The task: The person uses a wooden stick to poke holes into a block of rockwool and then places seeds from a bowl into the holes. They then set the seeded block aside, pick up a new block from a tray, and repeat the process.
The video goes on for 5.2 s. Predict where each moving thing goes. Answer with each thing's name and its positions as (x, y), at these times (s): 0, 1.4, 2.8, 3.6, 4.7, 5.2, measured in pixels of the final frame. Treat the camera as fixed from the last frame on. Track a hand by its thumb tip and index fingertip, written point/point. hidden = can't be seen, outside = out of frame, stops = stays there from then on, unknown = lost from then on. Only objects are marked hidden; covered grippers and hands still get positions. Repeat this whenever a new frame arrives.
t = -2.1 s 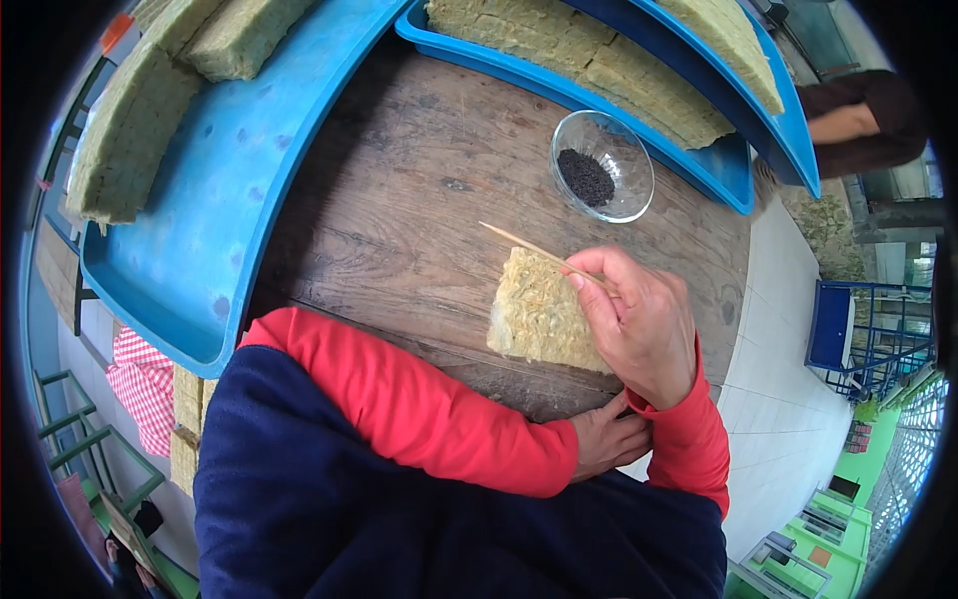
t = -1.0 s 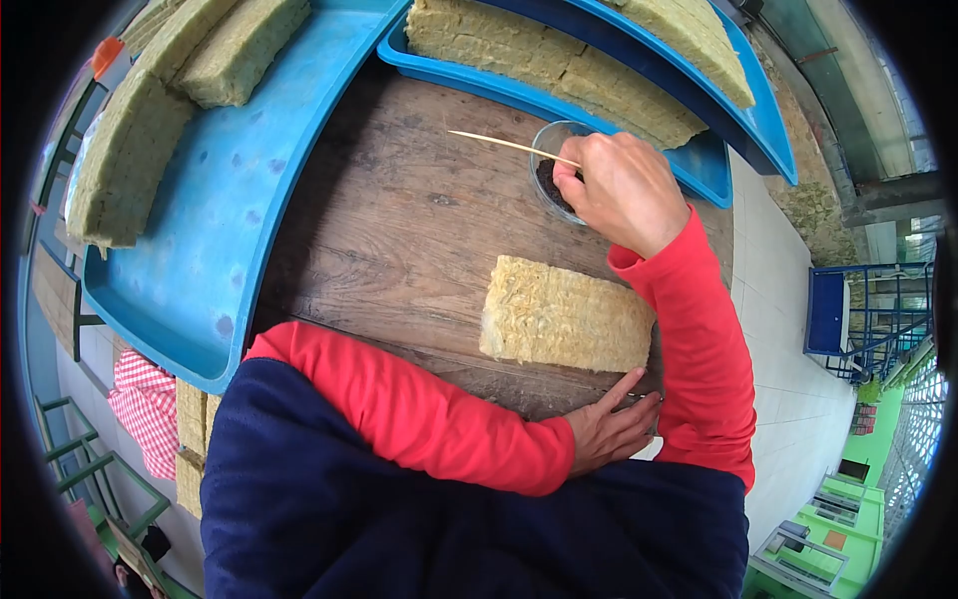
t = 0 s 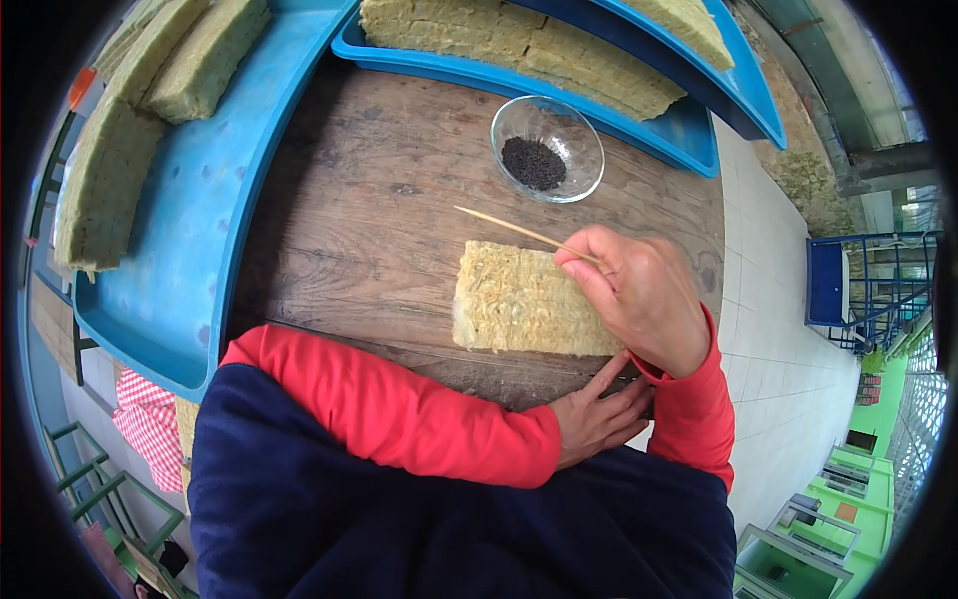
thin wooden skewer stick: (531, 235) (526, 156) (602, 249) (476, 130) (608, 269) (614, 265)
right hand: (573, 263)/(575, 260) (578, 199)/(584, 196) (613, 270)/(613, 262) (529, 148)/(543, 152) (642, 289)/(648, 287) (647, 283)/(651, 281)

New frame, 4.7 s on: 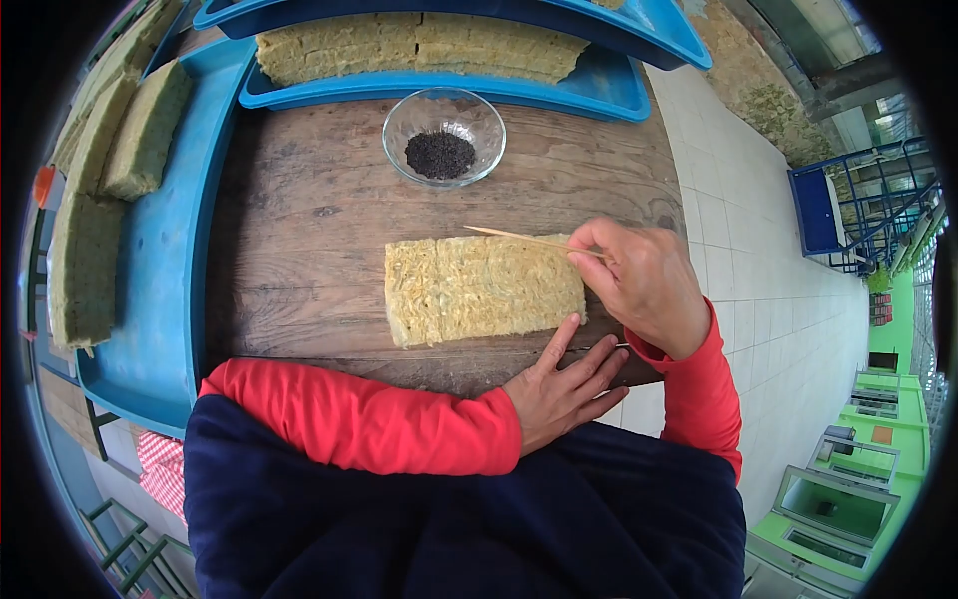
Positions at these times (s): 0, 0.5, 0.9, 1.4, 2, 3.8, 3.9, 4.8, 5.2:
thin wooden skewer stick: (536, 240) (545, 235) (513, 173) (515, 61) (684, 240) (658, 255) (653, 261) (658, 251) (657, 251)
left hand: (579, 413)/(623, 386) (579, 411)/(623, 387) (583, 411)/(625, 382) (579, 394)/(624, 361) (577, 393)/(620, 359) unknown
right hand: (577, 253)/(583, 250) (584, 245)/(588, 243) (560, 195)/(567, 189) (515, 137)/(525, 142) (635, 241)/(610, 238) (583, 254)/(574, 251) stops

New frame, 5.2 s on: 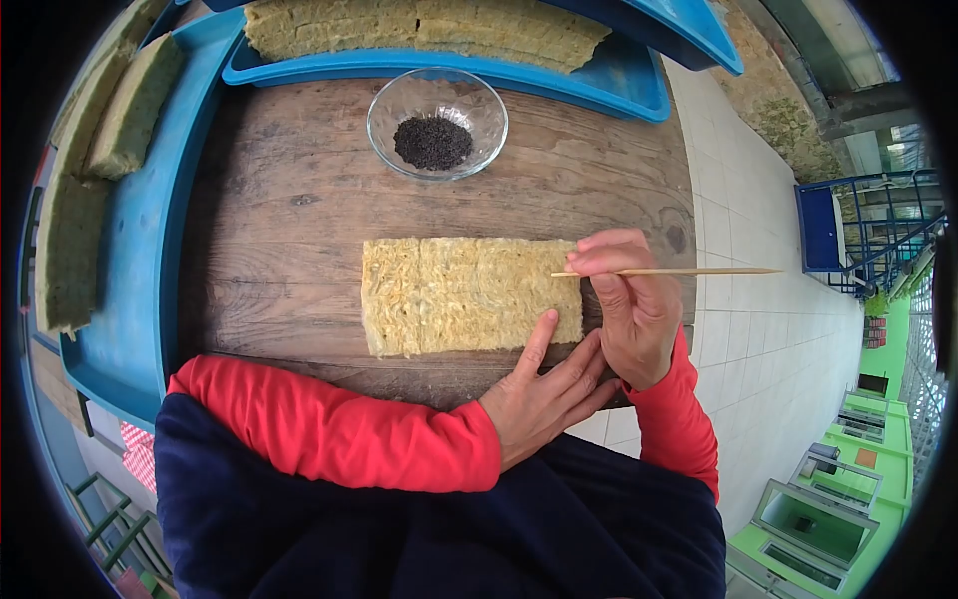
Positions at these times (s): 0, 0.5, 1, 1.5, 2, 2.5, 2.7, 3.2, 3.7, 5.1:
thin wooden skewer stick: (668, 271) (660, 273) (667, 270) (656, 279) (685, 263) (678, 259) (688, 259) (678, 255) (675, 255) (666, 255)
right hand: (584, 268)/(573, 264) (577, 269)/(571, 265) (581, 267)/(574, 266) (573, 274)/(564, 270) (607, 253)/(599, 247) (599, 253)/(589, 246) (610, 246)/(602, 242) (601, 250)/(596, 246) (595, 250)/(590, 247) (592, 251)/(587, 248)

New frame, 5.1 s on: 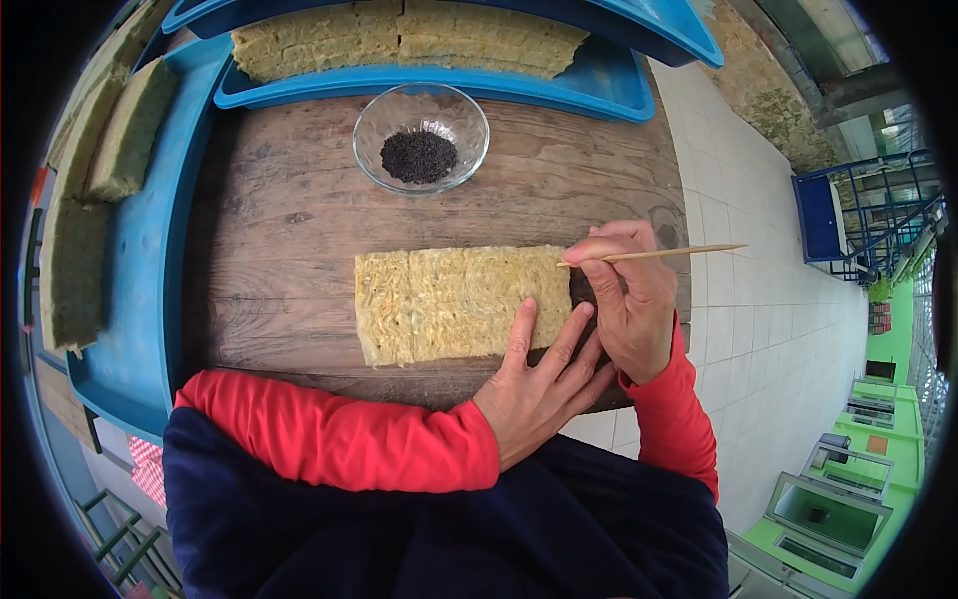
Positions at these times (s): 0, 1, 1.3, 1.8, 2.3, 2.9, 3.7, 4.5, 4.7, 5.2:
thin wooden skewer stick: (653, 255) (614, 232) (619, 234) (608, 238) (614, 238) (626, 248) (603, 268) (590, 272) (588, 264) (558, 209)
right hand: (578, 255)/(573, 253) (532, 247)/(526, 248) (541, 248)/(529, 241) (522, 252)/(523, 254) (527, 253)/(526, 253) (528, 257)/(522, 252) (505, 282)/(499, 277) (499, 288)/(492, 278) (498, 283)/(489, 276) (468, 247)/(464, 246)

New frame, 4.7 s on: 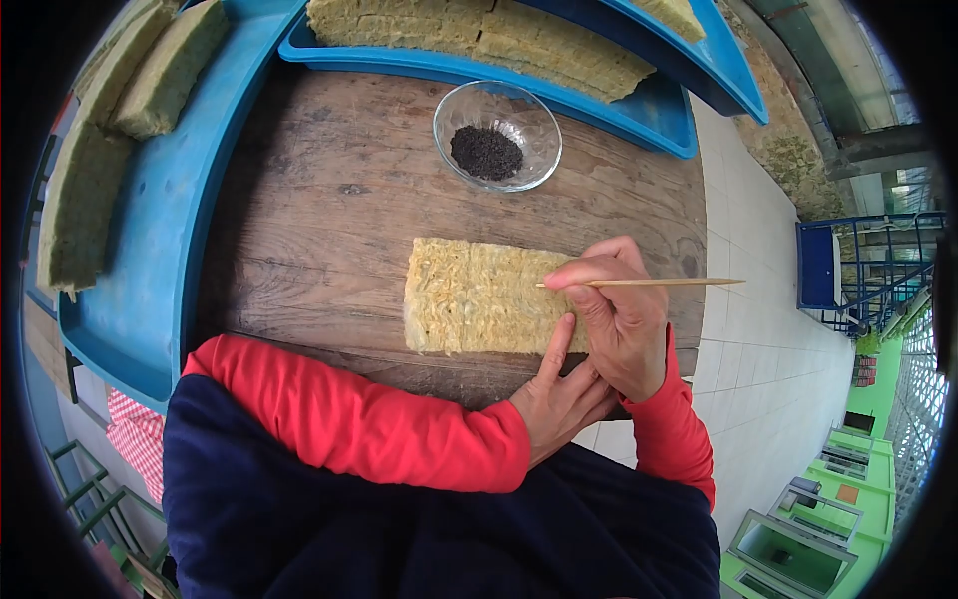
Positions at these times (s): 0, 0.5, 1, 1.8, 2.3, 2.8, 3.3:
thin wooden skewer stick: (642, 282) (627, 228) (617, 239) (624, 260) (604, 266) (596, 268) (583, 208)
right hand: (559, 286)/(550, 279) (538, 248)/(532, 247) (527, 257)/(521, 248) (528, 273)/(519, 265) (509, 281)/(502, 276) (504, 281)/(499, 275) (494, 238)/(485, 235)

